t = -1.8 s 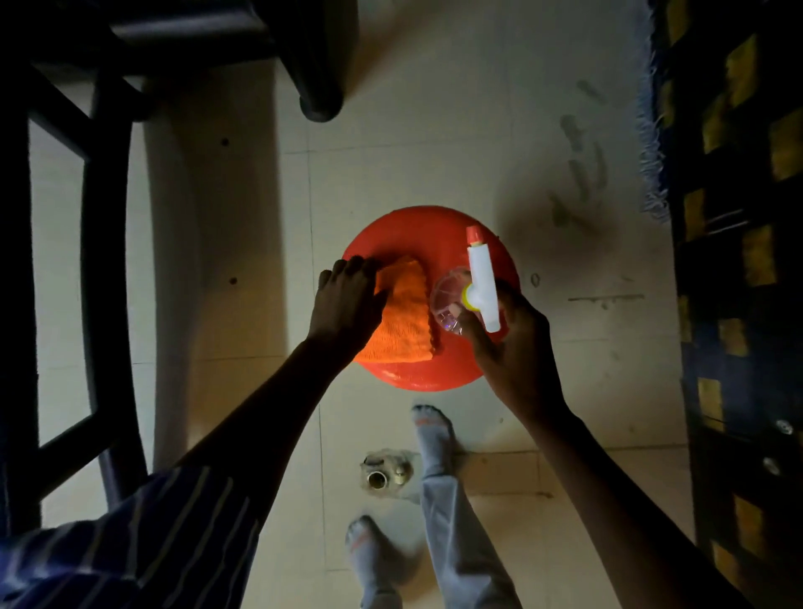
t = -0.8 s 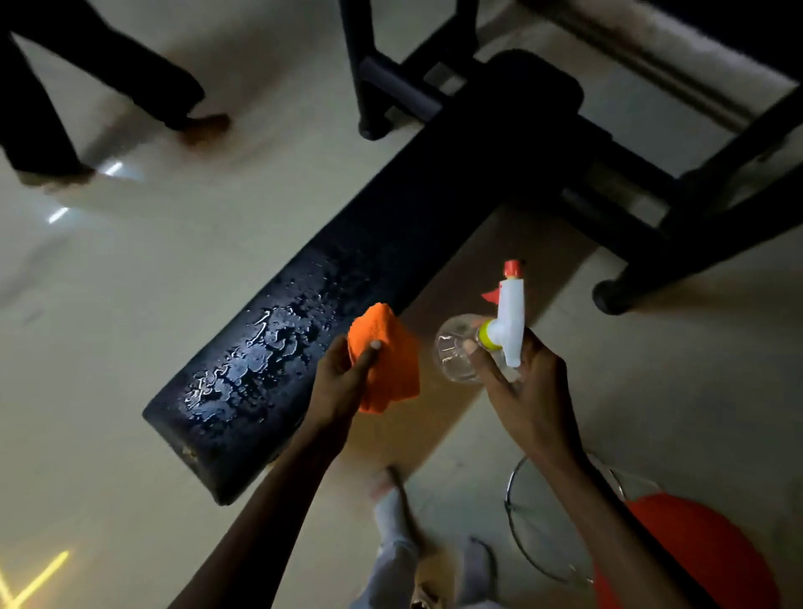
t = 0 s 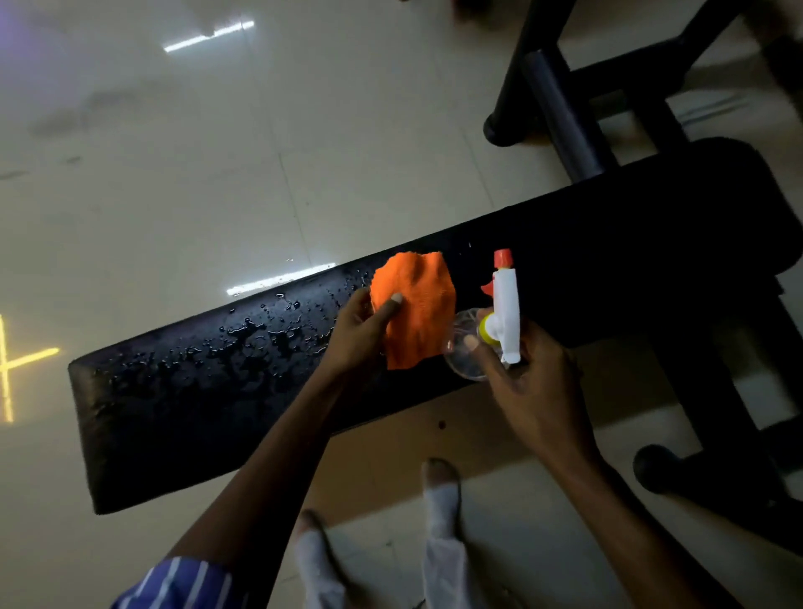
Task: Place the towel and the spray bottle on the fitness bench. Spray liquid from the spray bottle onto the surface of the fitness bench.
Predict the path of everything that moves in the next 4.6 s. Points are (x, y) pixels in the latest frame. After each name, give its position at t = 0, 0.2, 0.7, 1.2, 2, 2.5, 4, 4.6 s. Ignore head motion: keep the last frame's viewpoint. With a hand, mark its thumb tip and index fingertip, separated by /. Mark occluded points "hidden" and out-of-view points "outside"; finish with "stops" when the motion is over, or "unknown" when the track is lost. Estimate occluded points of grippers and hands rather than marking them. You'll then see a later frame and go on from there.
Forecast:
orange towel: (415, 305) (408, 310) (401, 313) (401, 313) (401, 313) (401, 313) (401, 313) (412, 306)
clear spray bottle with white and red trigger head: (486, 330) (481, 325) (418, 349) (411, 417) (348, 450) (270, 475) (417, 511) (516, 339)
left hand: (398, 298)/(392, 295) (381, 323)/(367, 309) (417, 430)/(379, 362) (332, 448)/(317, 417) (204, 442)/(157, 403) (149, 473)/(107, 436) (308, 423)/(282, 374) (414, 318)/(369, 319)
right hand: (469, 345)/(488, 317) (468, 337)/(477, 316) (385, 352)/(393, 347) (323, 362)/(331, 345) (224, 408)/(247, 388) (96, 460)/(149, 426) (341, 459)/(334, 441) (498, 315)/(504, 310)

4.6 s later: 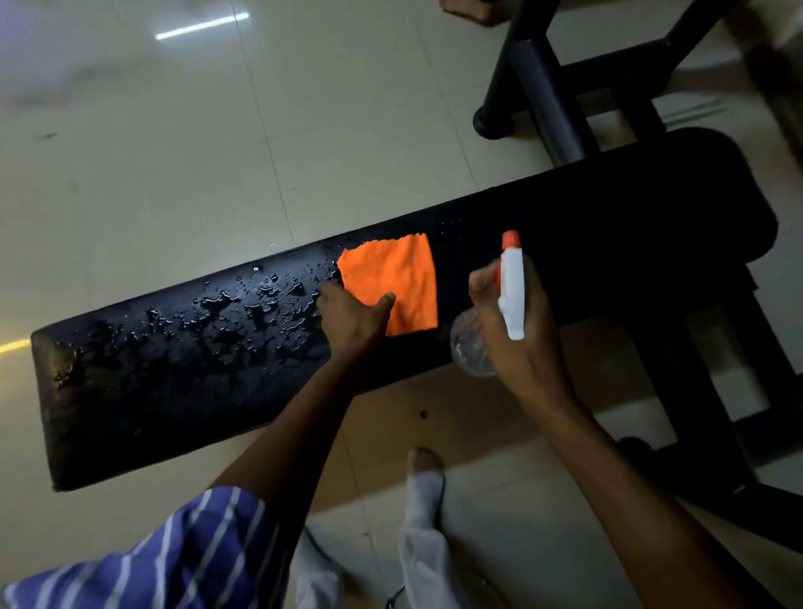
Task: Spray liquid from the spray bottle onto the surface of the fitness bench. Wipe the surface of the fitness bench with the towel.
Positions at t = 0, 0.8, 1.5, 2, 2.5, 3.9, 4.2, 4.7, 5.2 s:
orange towel: (391, 281) (360, 303) (356, 295) (341, 295) (363, 254) (260, 298) (239, 294) (189, 325) (166, 328)
clear spray bottle with white and red trigger head: (494, 314) (470, 267) (504, 273) stops
left hand: (393, 293)/(348, 293) (352, 305)/(352, 298) (267, 367)/(268, 360) (270, 339)/(262, 322) (273, 328)/(249, 295) (167, 360)/(144, 322) (145, 366)/(126, 329) (115, 383)/(96, 346) (100, 403)/(76, 365)
right hand: (473, 279)/(480, 277) (437, 278)/(484, 242) (357, 290)/(353, 266) (328, 307)/(337, 277) (326, 246)/(335, 214) (229, 309)/(220, 274) (196, 295)/(200, 262) (157, 335)/(147, 300) (136, 344)/(118, 311)

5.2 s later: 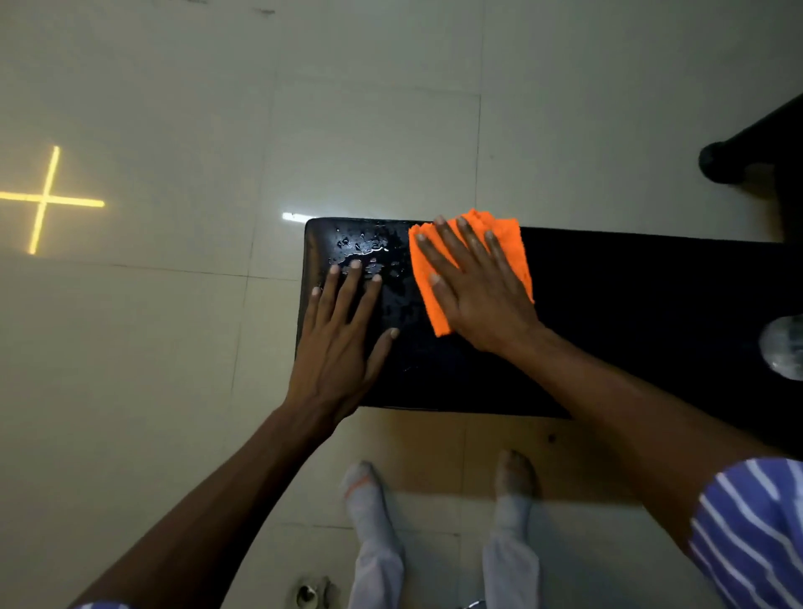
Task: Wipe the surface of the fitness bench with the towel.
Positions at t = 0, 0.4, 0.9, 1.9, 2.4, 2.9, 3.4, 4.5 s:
orange towel: (470, 270) (429, 258) (406, 246) (407, 251) (382, 252) (371, 279) (369, 282) (345, 322)
left hand: (390, 327)/(371, 275) (376, 354)/(351, 302) (366, 361)/(342, 314) (428, 254)/(398, 214) (385, 258)/(352, 222) (392, 278)/(349, 242) (386, 284)/(356, 246) (338, 327)/(291, 309)
right hand: (437, 275)/(428, 232) (394, 256)/(384, 215) (365, 229)/(362, 195) (464, 245)/(457, 217) (459, 241)/(454, 205) (443, 257)/(435, 218) (442, 259)/(434, 216) (417, 299)/(399, 256)

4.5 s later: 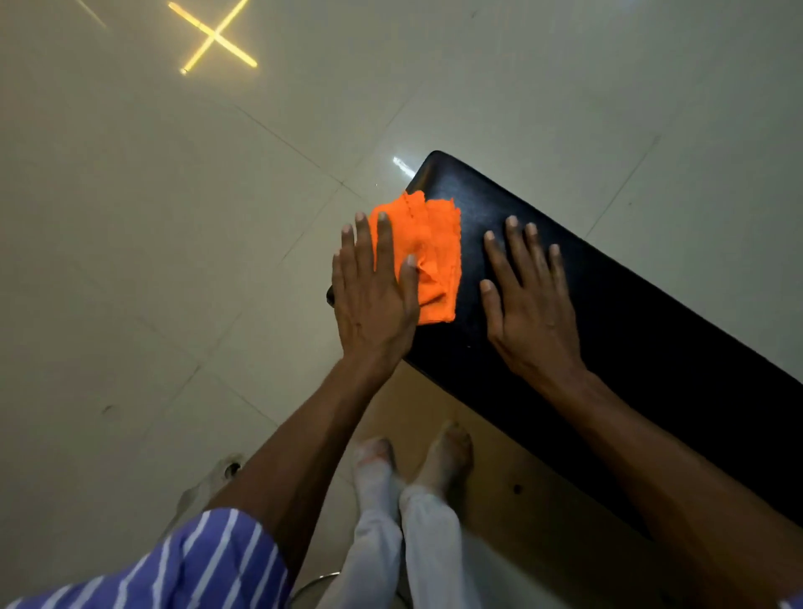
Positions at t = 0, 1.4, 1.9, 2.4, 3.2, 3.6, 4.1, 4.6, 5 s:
orange towel: (413, 260) (467, 332) (472, 352) (544, 363) (580, 433) (632, 431) (731, 481) (782, 447) (786, 474)
left hand: (404, 260)/(373, 220) (486, 346)/(473, 297) (420, 307)/(414, 258) (447, 303)/(463, 253) (503, 359)/(528, 310) (534, 376)/(561, 327) (593, 417)/(622, 370) (645, 423)/(668, 371) (647, 423)/(670, 372)
right hand: (490, 279)/(499, 229) (554, 310)/(568, 262) (475, 326)/(505, 274) (514, 344)/(552, 305) (542, 407)/(584, 374) (595, 405)/(649, 384) (691, 445)/(755, 433) (746, 418)/(779, 378) (752, 449)/(784, 405)

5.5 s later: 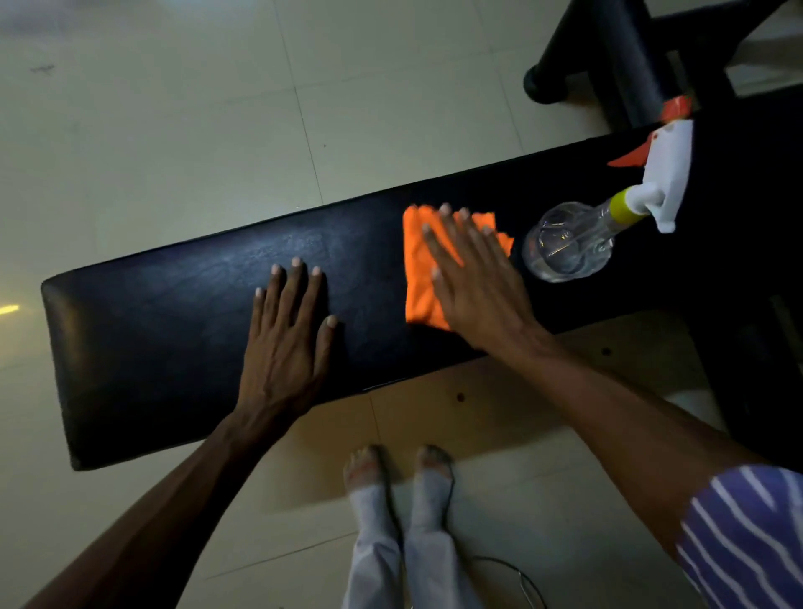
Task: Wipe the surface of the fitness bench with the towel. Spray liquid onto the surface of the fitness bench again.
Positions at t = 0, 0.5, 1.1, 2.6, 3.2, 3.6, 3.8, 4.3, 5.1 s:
orange towel: (454, 266) (447, 301) (458, 299) (450, 302) stops
clear spray bottle with white and red trigger head: (606, 219) (606, 219) (606, 219) outside outside outside outside outside (617, 268)
left hand: (326, 317)/(310, 271) (381, 296)/(369, 246) (501, 279)/(491, 250) (703, 252)/(680, 177) (773, 262)/(765, 184) (745, 273)/(737, 195) (712, 274)/(702, 197) (596, 287)/(580, 231) (426, 270)/(390, 231)
right hand: (440, 263)/(435, 218) (442, 310)/(438, 263) (592, 243)/(651, 205) outside outside outside outside (785, 302)/(777, 353) (569, 199)/(585, 229)

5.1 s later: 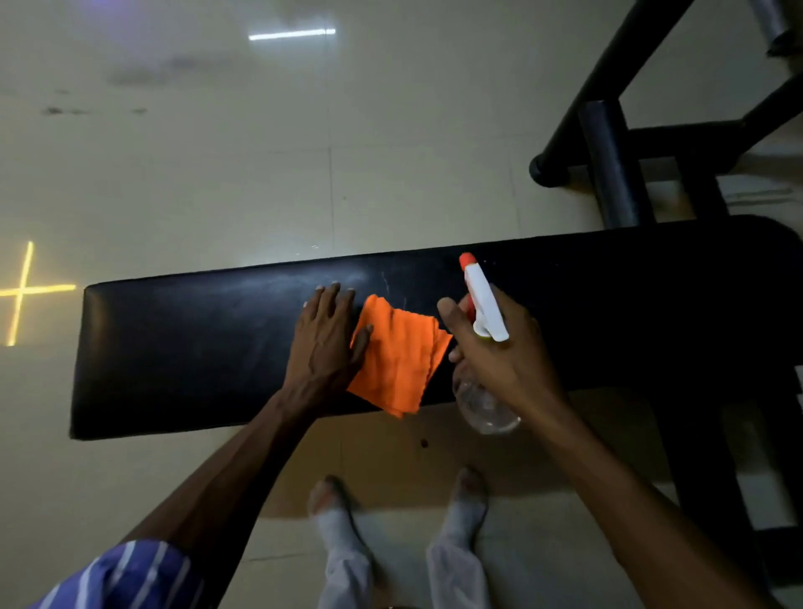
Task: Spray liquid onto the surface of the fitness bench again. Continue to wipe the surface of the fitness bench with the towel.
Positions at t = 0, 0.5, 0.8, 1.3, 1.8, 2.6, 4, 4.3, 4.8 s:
orange towel: (399, 354) (399, 354) (399, 354) (381, 355) (420, 331) (473, 293) (502, 286) (545, 259) (576, 259)
clear spray bottle with white and red trigger head: (484, 355) (303, 262) (295, 276) (306, 277) stops
left hand: (366, 327)/(346, 292) (302, 359)/(279, 314) (295, 360)/(276, 320) (320, 374)/(310, 357) (360, 364)/(349, 342) (420, 315)/(407, 292) (432, 299)/(421, 262) (450, 302)/(441, 263) (476, 306)/(468, 265)
right hand: (445, 299)/(463, 321) (256, 247)/(294, 232) (249, 278)/(285, 245) (387, 352)/(399, 307) (430, 324)/(440, 304) (446, 290)/(457, 255) (475, 294)/(477, 258) (519, 250)/(529, 222) (549, 254)/(560, 225)

